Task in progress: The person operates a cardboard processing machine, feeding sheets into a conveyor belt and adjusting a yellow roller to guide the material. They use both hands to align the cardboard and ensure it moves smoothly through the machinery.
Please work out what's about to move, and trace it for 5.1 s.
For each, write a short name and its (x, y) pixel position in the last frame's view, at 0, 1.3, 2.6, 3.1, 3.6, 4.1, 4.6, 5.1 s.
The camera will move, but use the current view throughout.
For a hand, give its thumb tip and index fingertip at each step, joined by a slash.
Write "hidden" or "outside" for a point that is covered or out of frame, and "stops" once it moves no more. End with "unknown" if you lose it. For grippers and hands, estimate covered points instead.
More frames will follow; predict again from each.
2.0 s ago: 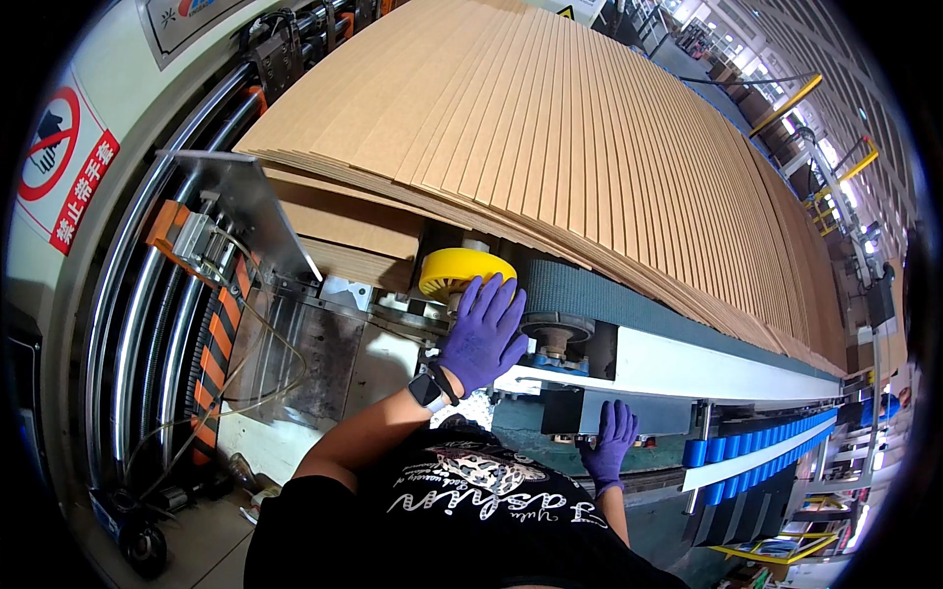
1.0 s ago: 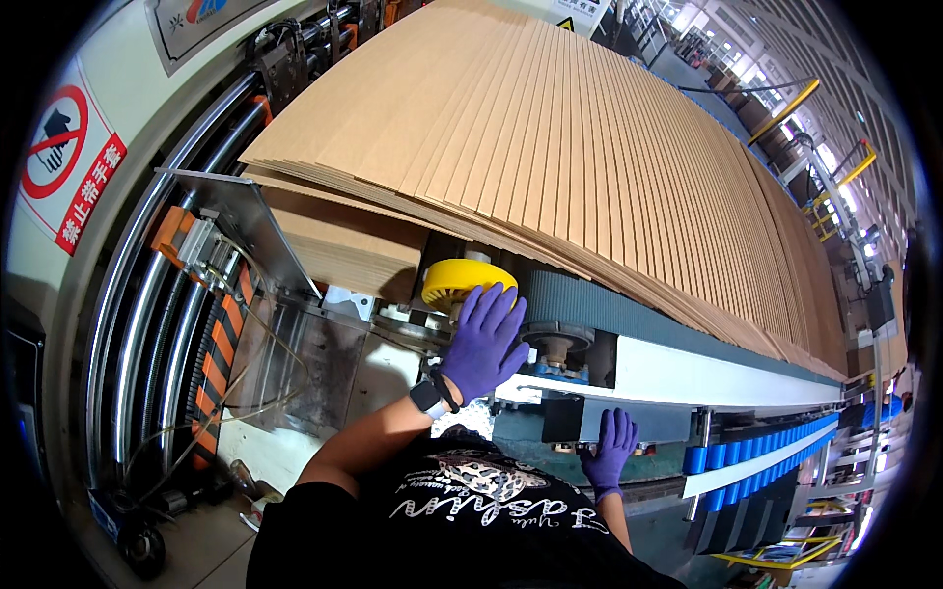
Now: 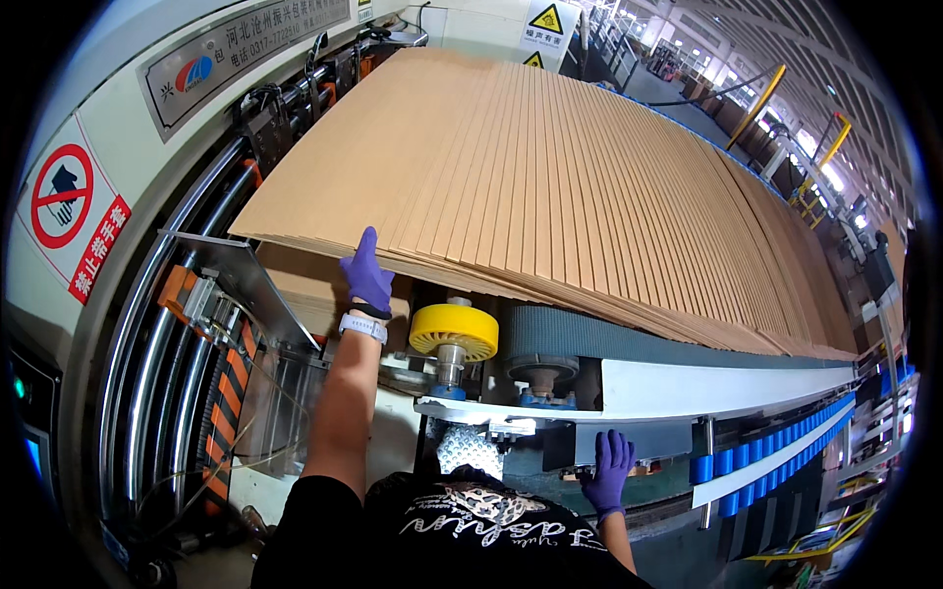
left hand: (377, 232)/(357, 236) (440, 373)/(431, 343) (443, 372)/(437, 349) (444, 372)/(442, 354) stops

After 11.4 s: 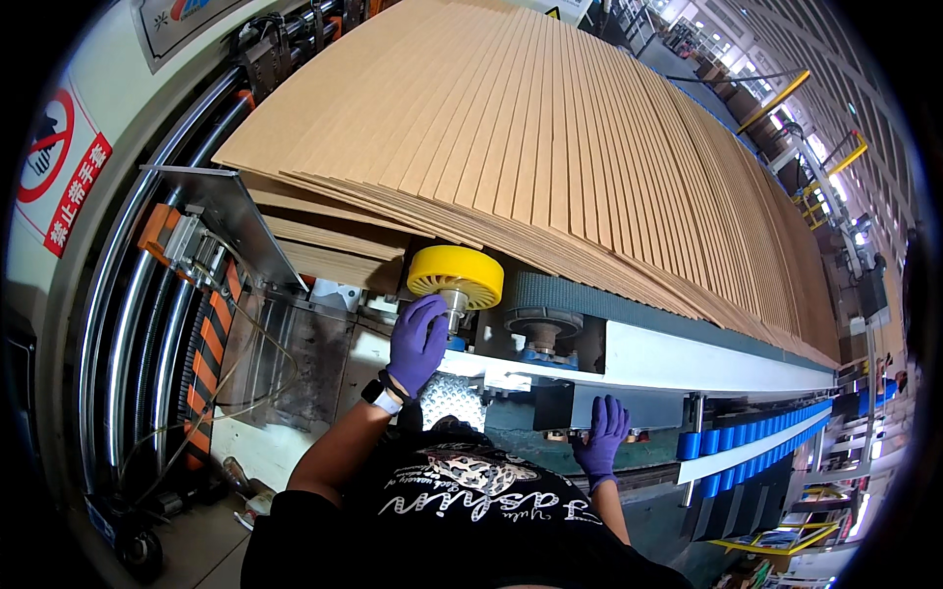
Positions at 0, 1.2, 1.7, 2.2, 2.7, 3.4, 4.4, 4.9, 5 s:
overlapping stack of brown cardboard sheets: (536, 150) (536, 150) (621, 185) (630, 184) (583, 166) (540, 150) stops
left hand: (443, 322)/(443, 305) (430, 309)/(432, 294) (343, 189)/(322, 161) (350, 190)/(338, 167) (361, 196)/(342, 171) (378, 206)/(351, 181) (357, 185)/(352, 177) (318, 199)/(334, 192) (322, 206)/(334, 209)
right hand: (572, 436)/(600, 398) (575, 435)/(600, 401) (696, 325)/(704, 323) (698, 283)/(699, 305) (685, 287)/(694, 291) (558, 441)/(582, 399) (570, 434)/(583, 399) stops

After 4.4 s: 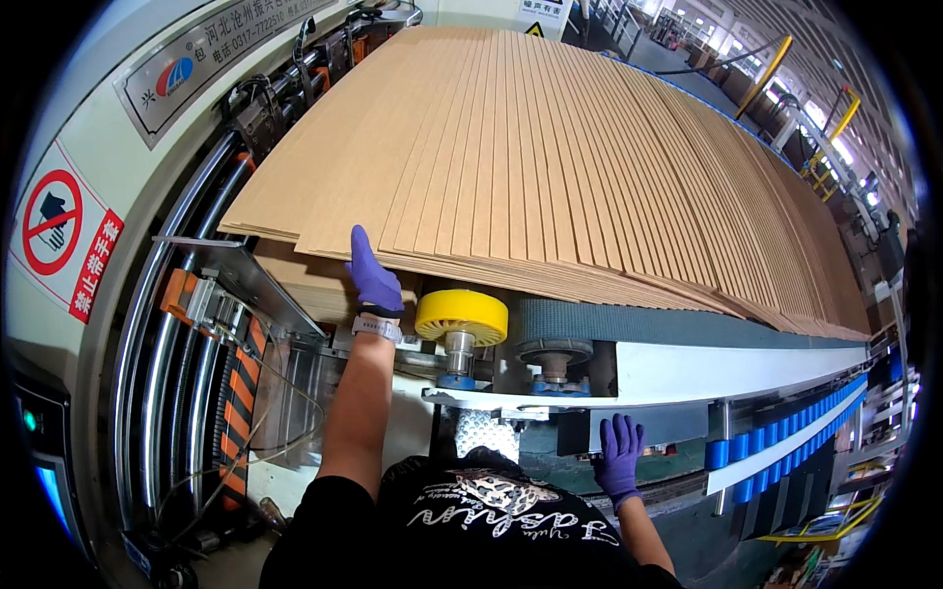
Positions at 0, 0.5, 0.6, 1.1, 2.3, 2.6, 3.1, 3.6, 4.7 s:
left hand: (361, 238)/(357, 229) (327, 254)/(343, 244) (331, 260)/(346, 260) (367, 261)/(359, 262) (478, 309)/(441, 272) (479, 309)/(451, 275) (479, 308)/(450, 275) (375, 272)/(390, 268) (494, 336)/(465, 297)

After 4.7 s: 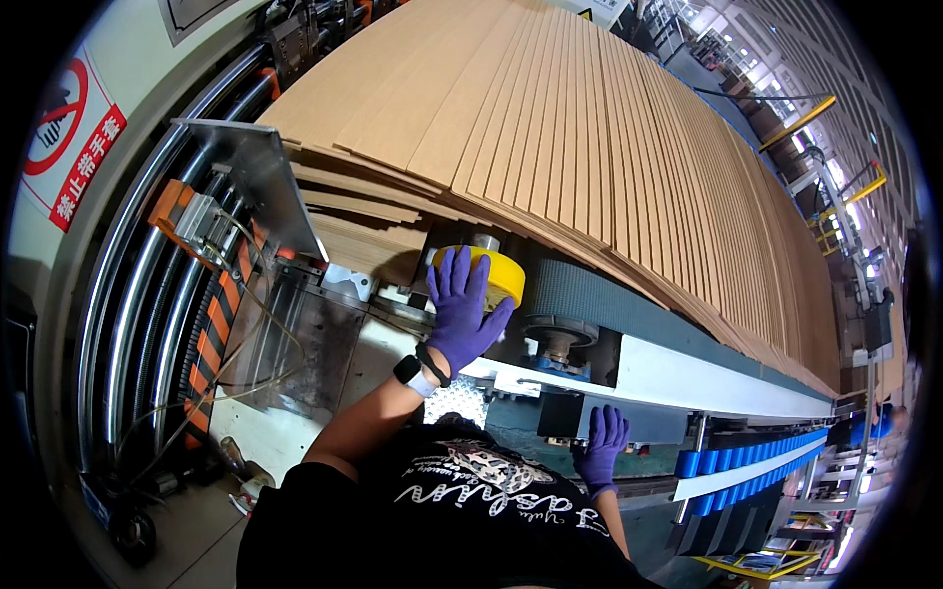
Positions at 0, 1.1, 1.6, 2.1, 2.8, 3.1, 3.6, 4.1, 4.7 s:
left hand: (504, 303)/(482, 256) (508, 305)/(484, 255) (471, 282)/(443, 245) (358, 233)/(368, 232) (373, 221)/(393, 230) (397, 256)/(410, 260) (471, 297)/(443, 254) (472, 300)/(448, 258) (477, 303)/(455, 259)

